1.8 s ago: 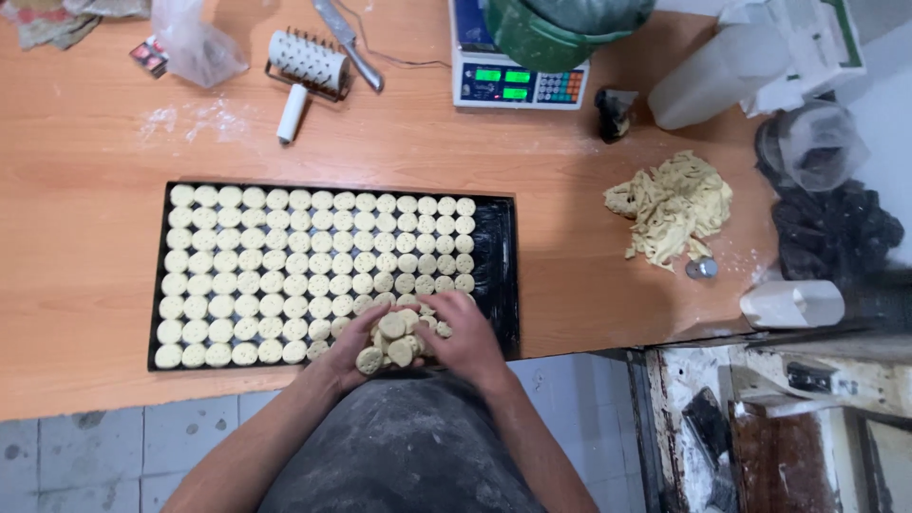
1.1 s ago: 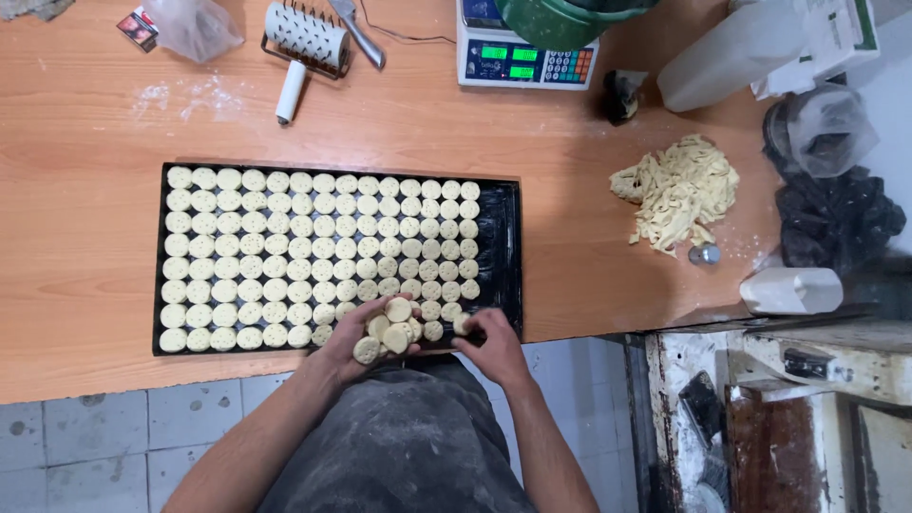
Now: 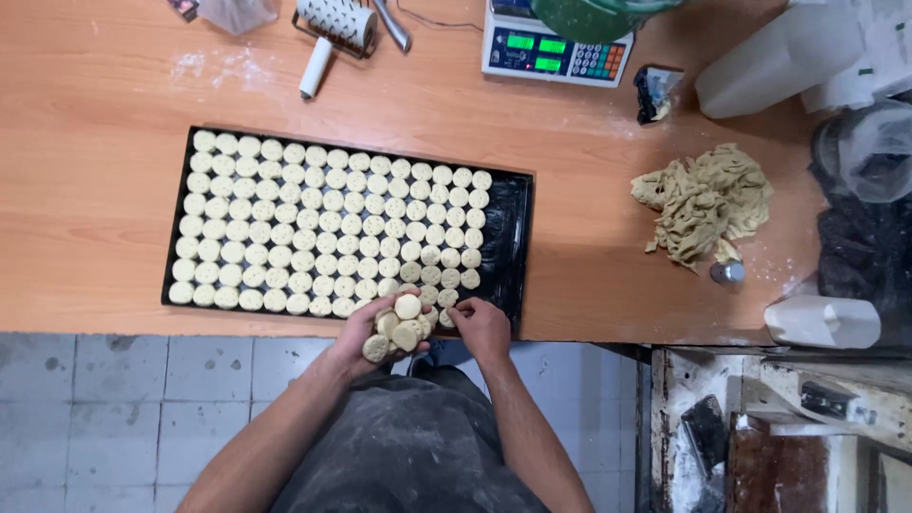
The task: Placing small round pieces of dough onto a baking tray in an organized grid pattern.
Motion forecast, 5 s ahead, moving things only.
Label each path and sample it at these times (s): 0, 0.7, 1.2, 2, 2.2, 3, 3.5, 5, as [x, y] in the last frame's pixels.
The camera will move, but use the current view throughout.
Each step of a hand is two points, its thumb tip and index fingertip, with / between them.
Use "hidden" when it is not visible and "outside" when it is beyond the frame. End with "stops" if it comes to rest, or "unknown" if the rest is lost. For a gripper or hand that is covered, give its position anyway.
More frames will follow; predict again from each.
handful of dough rounds: [399, 328] [434, 345] [405, 326] [424, 315] [427, 304] [412, 301] [414, 302] [425, 239]
small dough round: hidden [457, 316] [471, 306] [468, 297] stops
small dough round: hidden hidden hidden [443, 310] [452, 313] [466, 322] [465, 323] [465, 311]
left hand: [392, 293]/[420, 291] [437, 308]/[461, 321] [405, 299]/[430, 297] [425, 292]/[445, 288] [421, 283]/[439, 278] [405, 282]/[422, 271] [409, 280]/[427, 273] [419, 221]/[435, 215]
right hand: [448, 309]/[459, 305] [452, 331]/[460, 316] [471, 318]/[480, 306] [437, 329]/[445, 297] [448, 324]/[454, 310] [466, 329]/[486, 325] [470, 320]/[486, 303] [496, 225]/[516, 204]

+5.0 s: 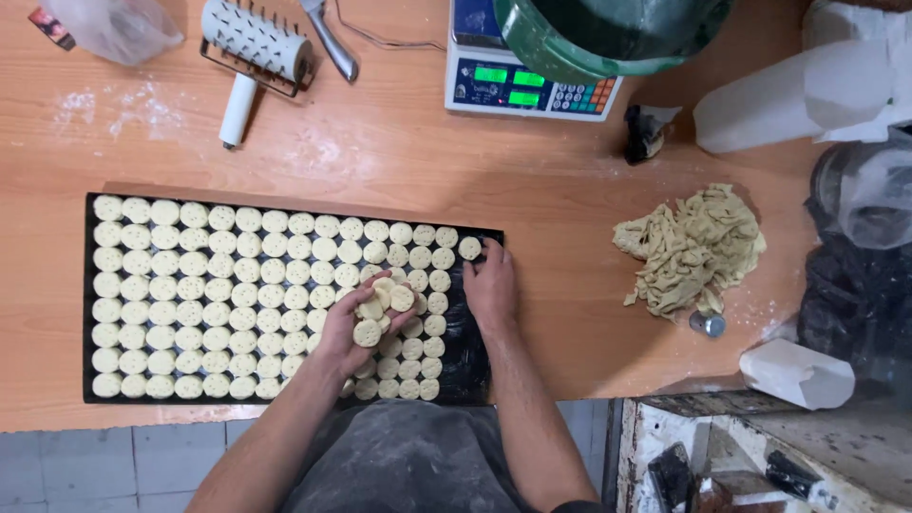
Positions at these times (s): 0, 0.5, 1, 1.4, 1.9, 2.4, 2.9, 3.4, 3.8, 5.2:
handful of dough rounds: [380, 308] [421, 303] [410, 309] [416, 322] [417, 321] [411, 323] [414, 323] [408, 334] [403, 341] [408, 369]
small dough round: hidden [451, 292] [487, 253] [485, 243] [486, 240] [464, 266] stops
small dough round: hidden hidden hidden hidden hidden hidden hidden hidden [440, 315] [465, 310]
left hand: [371, 290]/[392, 273] [420, 284]/[439, 270] [411, 286]/[430, 273] [419, 307]/[443, 289] [421, 301]/[445, 291] [412, 304]/[437, 291] [416, 309]/[441, 295] [415, 315]/[440, 310] [413, 320]/[436, 310] [422, 357]/[441, 360]
right hand: [465, 268]/[488, 243] [455, 296]/[462, 277] [483, 268]/[498, 237] [490, 258]/[496, 242] [481, 252]/[490, 239] [462, 278]/[470, 261] [456, 286]/[467, 268] [463, 298]/[471, 282] [448, 310]/[456, 290] [460, 346]/[474, 325]

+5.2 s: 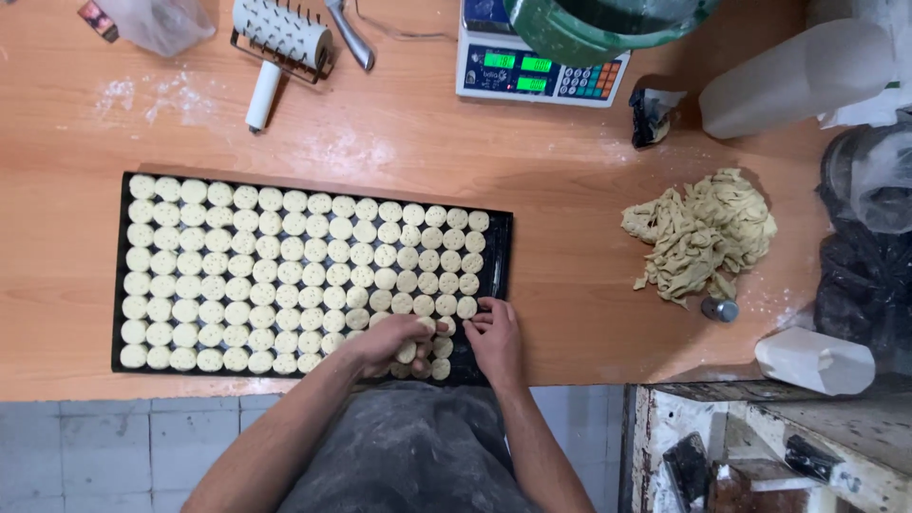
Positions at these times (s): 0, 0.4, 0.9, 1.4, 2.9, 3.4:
small dough round: hidden [446, 334] [467, 328] stops
small dough round: hidden hidden hidden [444, 359] [458, 326] [458, 326]
left hand: [428, 329]/[447, 335] [442, 339]/[450, 342] [432, 356]/[442, 350] [441, 367]/[449, 360] [420, 377]/[419, 367] [393, 389]/[395, 379]
right hand: [466, 323]/[480, 302] [457, 331]/[457, 316] [466, 345]/[475, 330] [443, 369]/[449, 355] [465, 358]/[475, 350] [451, 371]/[467, 358]

